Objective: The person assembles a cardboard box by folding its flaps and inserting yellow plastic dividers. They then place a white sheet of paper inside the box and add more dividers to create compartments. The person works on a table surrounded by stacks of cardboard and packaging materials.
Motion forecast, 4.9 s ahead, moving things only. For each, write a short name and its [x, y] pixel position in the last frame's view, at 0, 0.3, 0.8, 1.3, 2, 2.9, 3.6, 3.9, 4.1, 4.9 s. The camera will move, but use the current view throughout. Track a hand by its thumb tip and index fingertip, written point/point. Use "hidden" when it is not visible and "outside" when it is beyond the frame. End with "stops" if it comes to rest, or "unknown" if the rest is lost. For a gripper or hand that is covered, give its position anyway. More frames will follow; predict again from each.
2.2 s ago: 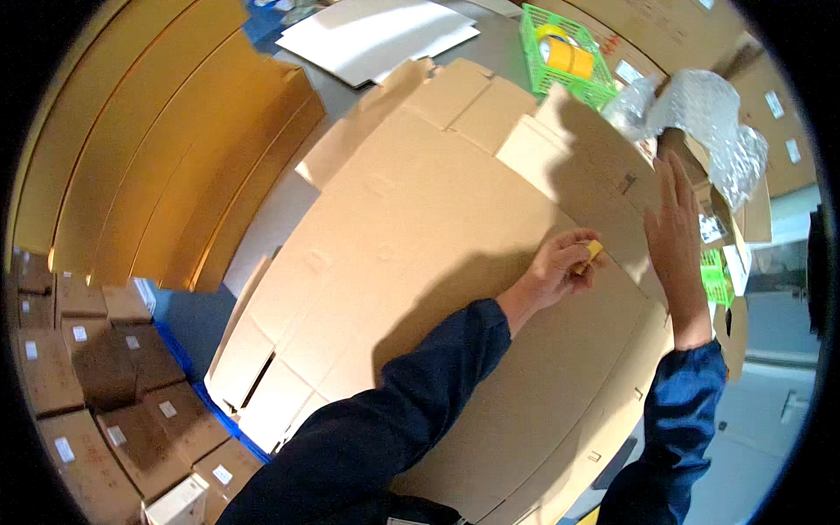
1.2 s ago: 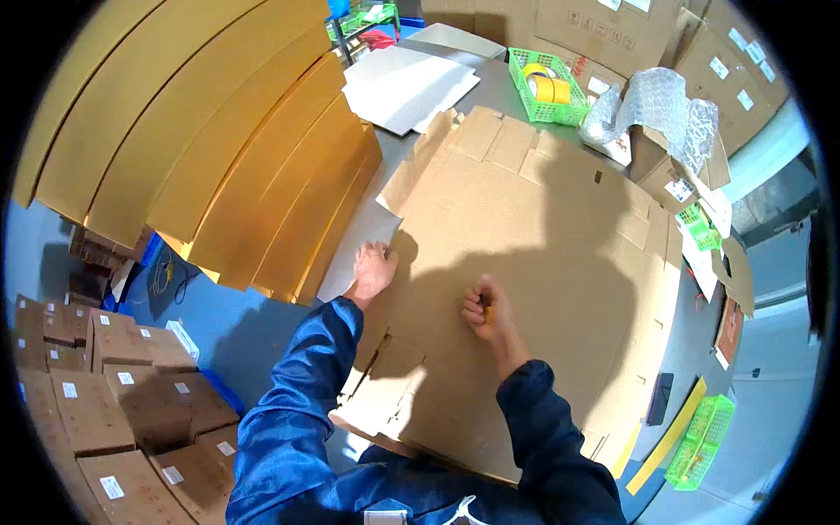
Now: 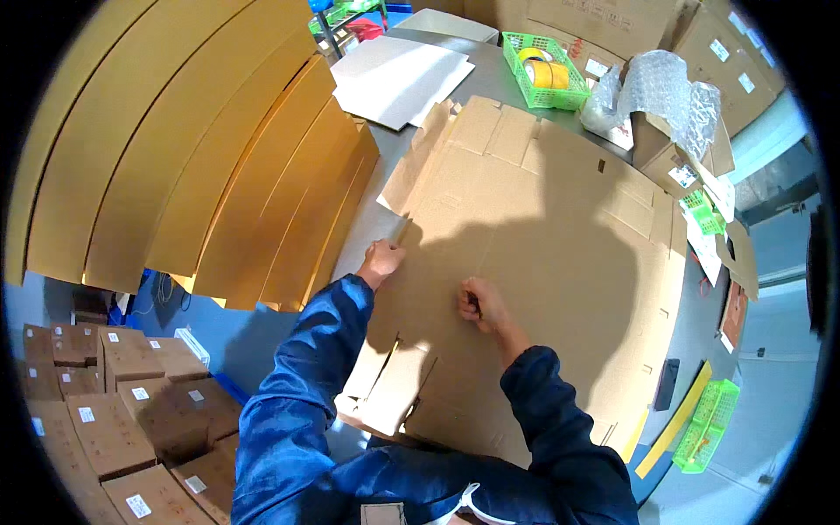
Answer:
yellow and brown cardboard box blank: [528, 280] [529, 278] [534, 279] [534, 267] [548, 263] [536, 283] [535, 297] [536, 293] [537, 289] [544, 302]
small yellow cardboard scraps: [475, 307] [468, 294] [455, 272] [443, 250] [448, 201] [558, 362] [564, 383] [566, 385] [557, 391] [533, 406]
left hand: [406, 254]/[401, 255] [414, 254]/[417, 255] [417, 251]/[428, 261] [412, 225]/[418, 220] [438, 198]/[446, 200] [387, 241]/[402, 257] [361, 338]/[389, 347] [440, 413]/[466, 416] [475, 460]/[490, 449] [480, 429]/[496, 430]
right hand: [464, 285]/[469, 294] [444, 289]/[448, 285] [416, 273]/[426, 258] [449, 243]/[445, 246] [444, 209]/[452, 196] [567, 357]/[557, 357] [573, 378]/[565, 377] [574, 371]/[566, 373] [562, 377]/[556, 377] [491, 434]/[508, 411]

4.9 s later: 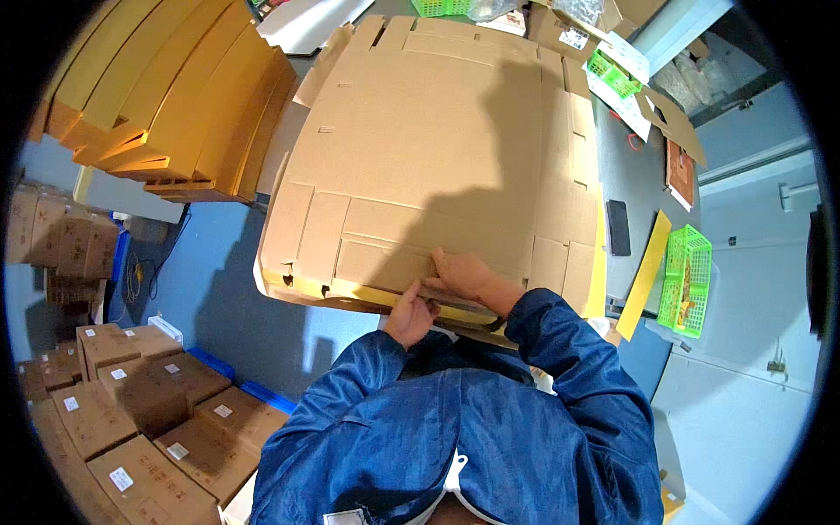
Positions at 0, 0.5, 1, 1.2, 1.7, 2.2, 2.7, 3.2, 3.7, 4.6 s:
yellow and brown cardboard box blank: [446, 142] [447, 138] [443, 138] [445, 140] [446, 142] [454, 152] [467, 154] [463, 144] [452, 140] [449, 143]
small yellow cardboard scraps: [465, 248] [455, 264] hidden hidden hidden [574, 256] hidden hidden hidden hidden
left hand: [415, 281]/[432, 280] [429, 281]/[434, 277] [430, 282]/[434, 273] [429, 282]/[432, 274] [425, 284]/[429, 276] [410, 282]/[417, 277] [413, 283]/[421, 279] [330, 229]/[331, 224] [318, 181]/[291, 174] [341, 157]/[333, 137]
right hand: [426, 281]/[440, 257] [449, 261]/[453, 258] [441, 273]/[443, 258] [438, 274]/[433, 255] [439, 276]/[439, 270] [587, 242]/[578, 247] [733, 310]/[724, 309] [589, 213]/[598, 206] [573, 213]/[583, 209] [548, 201]/[565, 184]

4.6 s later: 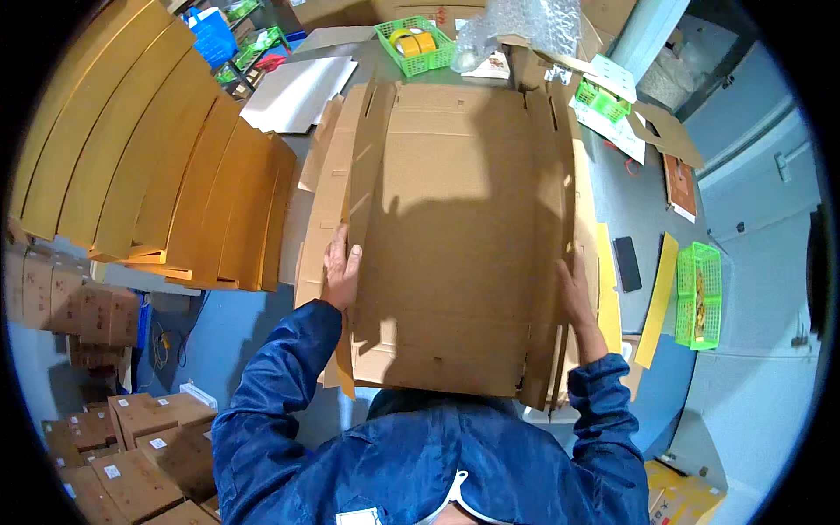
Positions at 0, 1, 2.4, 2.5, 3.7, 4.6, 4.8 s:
yellow and brown cardboard box blank: [455, 223] [450, 221] [463, 233] [464, 233] [463, 229] [448, 259] [445, 250]
left hand: [355, 250]/[344, 230] [365, 252]/[350, 223] [421, 318]/[413, 310] [426, 319]/[417, 310] [468, 332]/[464, 313] [458, 339]/[459, 339] [418, 338]/[414, 325]
right hand: [555, 263]/[570, 240] [539, 246]/[552, 222] [509, 326]/[510, 321] [509, 327]/[509, 320] [494, 334]/[488, 321] [509, 341]/[507, 332] [505, 326]/[505, 323]

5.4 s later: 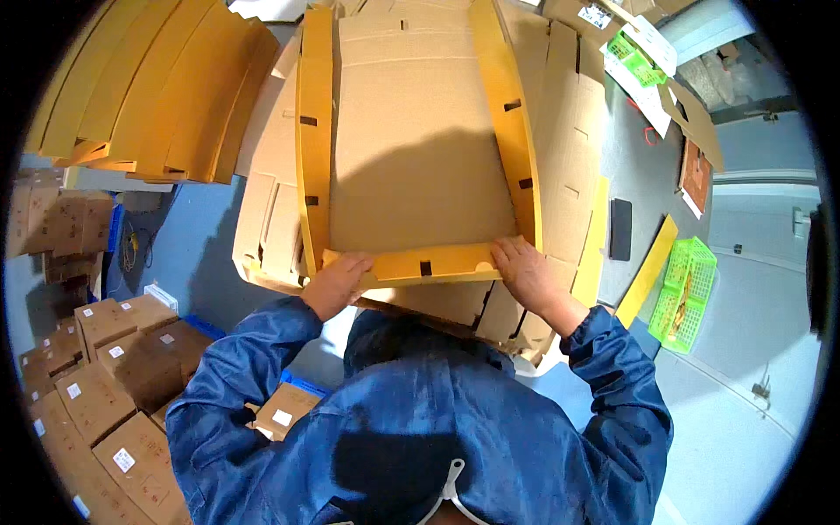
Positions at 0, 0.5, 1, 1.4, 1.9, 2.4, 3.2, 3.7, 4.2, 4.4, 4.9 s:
yellow and brown cardboard box blank: [417, 151] [415, 158] [411, 175] [459, 180] [491, 131] [476, 159] [484, 148] [485, 148] [484, 147] [487, 148] [460, 164]
left hand: [361, 294]/[370, 263] [345, 282]/[351, 273] [394, 324]/[397, 305] [336, 258]/[344, 237] [345, 152]/[373, 146] [347, 277]/[345, 274] [437, 231]/[438, 217] [442, 261]/[441, 251] [464, 247]/[476, 240] [462, 250]/[473, 248] [390, 224]/[393, 206]
right hand: [506, 269]/[500, 251] [506, 268]/[504, 266] [534, 249]/[529, 240] [444, 294]/[417, 266] [516, 275]/[513, 265] [535, 266]/[538, 265] [506, 257]/[506, 258] [501, 254]/[500, 251] [457, 333]/[448, 302] [457, 328]/[449, 302] [486, 260]/[489, 254]

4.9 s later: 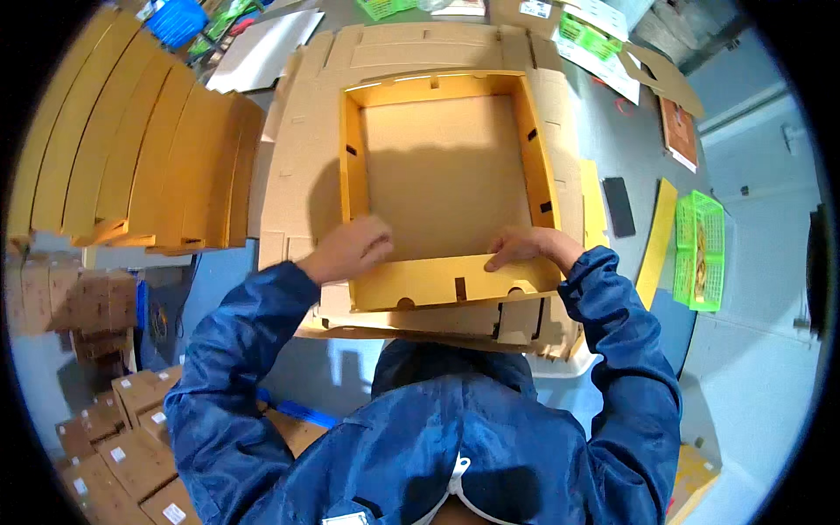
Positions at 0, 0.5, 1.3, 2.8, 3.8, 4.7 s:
yellow and brown cardboard box blank: [444, 184] [440, 174] [440, 176] [457, 178] [454, 174] [470, 251]
white liner sheet: [262, 50] [262, 50] [262, 50] [262, 50] [249, 51] [408, 57]
left hand: [391, 254]/[390, 237] [385, 296]/[389, 263] [371, 281]/[377, 277] [267, 90]/[270, 98] [256, 65]/[262, 68] [317, 211]/[336, 197]
right hand: [489, 266]/[492, 260] [547, 282]/[540, 254] [532, 263]/[533, 262] [406, 203]/[414, 176] [403, 199]/[410, 172] [627, 111]/[645, 110]

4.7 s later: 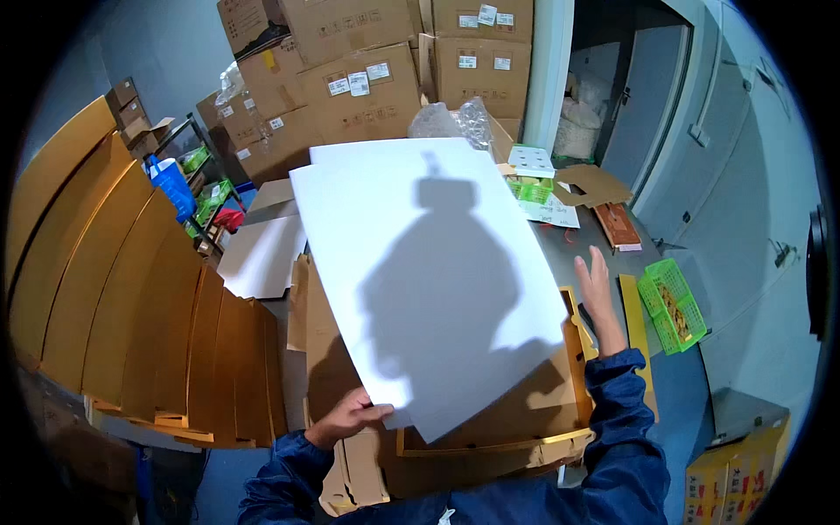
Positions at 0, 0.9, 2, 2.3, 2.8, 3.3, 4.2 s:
white liner sheet: [427, 276] [566, 263] [543, 244] [518, 328] [526, 337] [517, 369] [514, 384]
left hand: [391, 408]/[400, 395] [443, 387]/[434, 361] [439, 292]/[416, 281] [426, 339]/[404, 321] [427, 363]/[419, 350] [436, 388]/[422, 395] [438, 317]/[433, 319]
right hand: [582, 260]/[593, 248] [665, 246]/[706, 203] [641, 295]/[634, 299] [620, 340]/[624, 326] [615, 360]/[620, 346] [592, 360]/[608, 353] [573, 318]/[579, 320]

